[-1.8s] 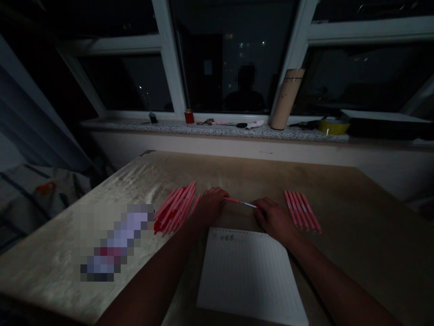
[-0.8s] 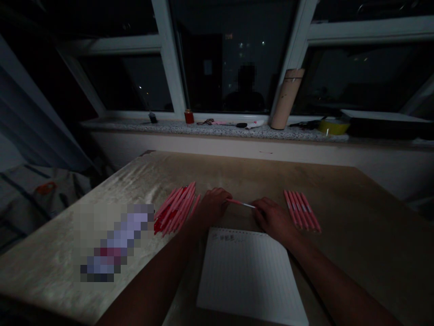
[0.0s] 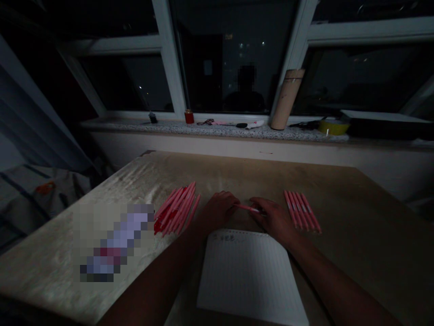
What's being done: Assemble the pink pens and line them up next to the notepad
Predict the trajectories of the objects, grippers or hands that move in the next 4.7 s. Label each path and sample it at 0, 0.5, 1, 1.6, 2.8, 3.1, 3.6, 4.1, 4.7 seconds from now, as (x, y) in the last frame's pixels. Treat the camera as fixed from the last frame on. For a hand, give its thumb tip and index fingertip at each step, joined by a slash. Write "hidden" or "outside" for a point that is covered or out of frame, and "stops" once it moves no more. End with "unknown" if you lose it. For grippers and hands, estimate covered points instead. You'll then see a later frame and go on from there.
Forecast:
right hand: (253, 212)/(249, 203) (253, 212)/(249, 205) (254, 215)/(250, 209) (252, 214)/(251, 212) (251, 214)/(250, 214) (252, 215)/(252, 215) (252, 216)/(252, 212) (250, 217)/(250, 208) (250, 218)/(249, 212)

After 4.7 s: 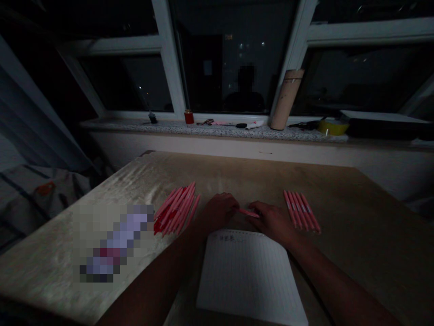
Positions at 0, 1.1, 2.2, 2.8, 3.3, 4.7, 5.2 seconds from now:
pink pen: (248, 213) (247, 210) (247, 211) (250, 209) (256, 202) (257, 205) (258, 205)
left hand: (236, 210)/(236, 210) (238, 212)/(235, 211) (237, 213)/(234, 212) (237, 211)/(234, 211) (242, 214)/(242, 221) (243, 218)/(243, 225) (244, 218)/(243, 225)
right hand: (250, 218)/(249, 212) (252, 214)/(251, 213) (251, 215)/(247, 213) (251, 212)/(254, 209) (276, 189)/(262, 195) (274, 193)/(263, 198) (276, 193)/(265, 199)

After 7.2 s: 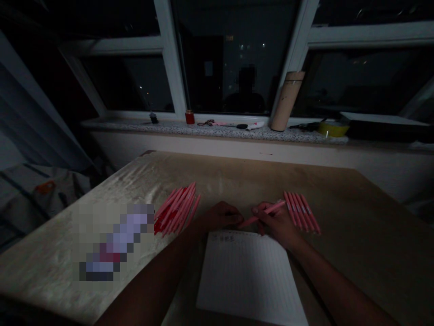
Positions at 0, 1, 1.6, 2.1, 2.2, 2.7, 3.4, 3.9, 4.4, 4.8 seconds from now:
pink pen: (263, 214) (262, 227) (262, 228) (261, 227) (261, 227) (260, 229) (262, 227) (271, 216) (259, 204) (260, 202)
left hand: (244, 220)/(240, 227) (233, 234)/(236, 232) (233, 234)/(236, 232) (234, 234)/(235, 232) (234, 234)/(235, 232) (234, 234)/(235, 232) (234, 234)/(235, 232) (243, 222)/(240, 227) (236, 208)/(235, 218) (237, 203)/(237, 203)
right hand: (253, 212)/(257, 219) (243, 229)/(253, 234) (243, 232)/(253, 236) (243, 229)/(254, 234) (243, 230)/(255, 235) (241, 230)/(251, 235) (245, 232)/(254, 237) (251, 214)/(260, 221) (285, 192)/(269, 200) (289, 193)/(266, 200)

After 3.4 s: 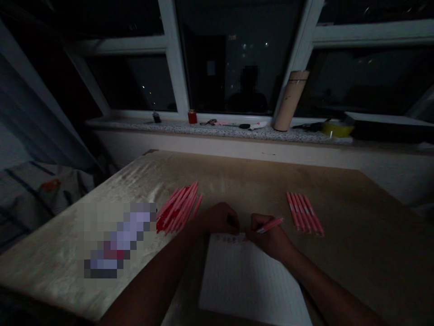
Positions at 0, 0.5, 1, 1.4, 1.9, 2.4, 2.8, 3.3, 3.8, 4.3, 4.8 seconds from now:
pink pen: (264, 227) (274, 216) (262, 204) (263, 203) (257, 203) (258, 206) (312, 201) (316, 213) (316, 214) (317, 214) hidden
left hand: (236, 234)/(238, 232) (245, 221)/(242, 227) (239, 207)/(237, 218) (240, 202)/(239, 203) (234, 196)/(235, 200) (239, 199)/(239, 201) (240, 203)/(238, 199) (241, 205)/(239, 200) (240, 207)/(239, 201) (241, 207)/(239, 202) (243, 215)/(243, 212)
right hand: (248, 232)/(257, 237) (254, 214)/(263, 221) (289, 193)/(272, 200) (292, 193)/(269, 200) (275, 199)/(266, 204) (264, 212)/(259, 213) (310, 201)/(313, 210) (316, 210)/(321, 220) (315, 211)/(321, 221) (315, 210)/(322, 223) (306, 200)/(309, 208)

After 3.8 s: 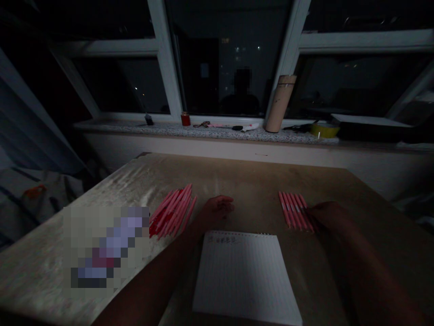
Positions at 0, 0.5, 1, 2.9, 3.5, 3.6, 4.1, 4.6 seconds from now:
left hand: (233, 208)/(232, 203) (234, 208)/(233, 203) (236, 216)/(236, 213) (235, 218)/(236, 217) stops
right hand: (305, 209)/(312, 219) (305, 209)/(312, 221) (296, 199)/(300, 207) (307, 225)/(296, 217) (306, 225)/(295, 217) (304, 224)/(294, 216) (298, 196)/(295, 191) (292, 193)/(285, 187)

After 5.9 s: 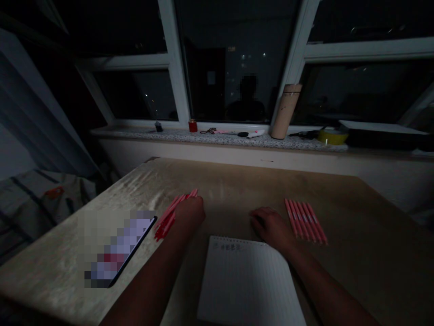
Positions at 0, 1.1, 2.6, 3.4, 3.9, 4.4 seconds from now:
pink pen: hidden (239, 204) (245, 204) (246, 205) (247, 203) (250, 204)
left hand: (199, 207)/(198, 209) (229, 203)/(228, 202) (227, 201)/(227, 210) (228, 199)/(228, 212) (232, 205)/(230, 203) (235, 208)/(233, 206)
right hand: (254, 220)/(249, 216) (255, 214)/(254, 211) (269, 205)/(264, 203) (269, 206)/(266, 203) (270, 204)/(264, 201) (273, 203)/(267, 200)

